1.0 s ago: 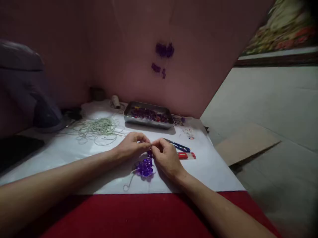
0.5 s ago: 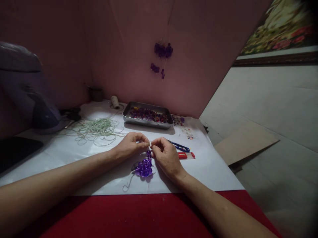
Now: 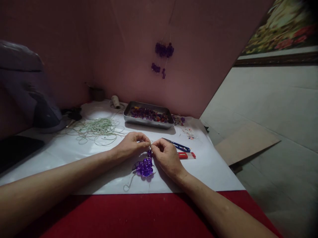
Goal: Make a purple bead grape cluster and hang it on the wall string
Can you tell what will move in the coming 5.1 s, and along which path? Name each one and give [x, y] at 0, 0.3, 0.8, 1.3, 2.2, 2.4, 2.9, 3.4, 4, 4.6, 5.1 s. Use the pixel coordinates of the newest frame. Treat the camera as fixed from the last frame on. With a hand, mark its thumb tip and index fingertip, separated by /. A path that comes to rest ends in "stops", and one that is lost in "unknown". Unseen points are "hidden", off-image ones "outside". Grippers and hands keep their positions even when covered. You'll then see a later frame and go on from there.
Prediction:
right hand: [153, 146]/[153, 150] [155, 146]/[154, 150] [153, 144]/[153, 145] [155, 143]/[152, 143] [154, 144]/[153, 147] stops

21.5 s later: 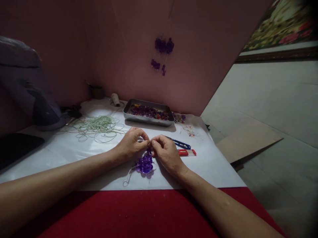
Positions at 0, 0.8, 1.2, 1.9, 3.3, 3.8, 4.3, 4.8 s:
left hand: [147, 141]/[147, 144] [147, 141]/[148, 144] [147, 141]/[148, 143] [147, 142]/[148, 143] [148, 141]/[149, 143] [149, 142]/[149, 144] [150, 142]/[149, 136] [149, 142]/[150, 136]

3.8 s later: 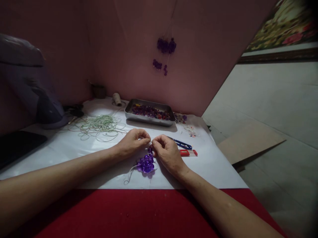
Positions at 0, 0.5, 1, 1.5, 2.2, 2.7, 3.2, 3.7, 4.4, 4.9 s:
left hand: [150, 141]/[150, 144] [151, 142]/[150, 136] [150, 142]/[151, 135] [151, 142]/[152, 136] [151, 143]/[152, 135] [151, 143]/[151, 134] [152, 143]/[152, 135] [154, 142]/[151, 135] [150, 142]/[152, 140] [149, 143]/[152, 143]

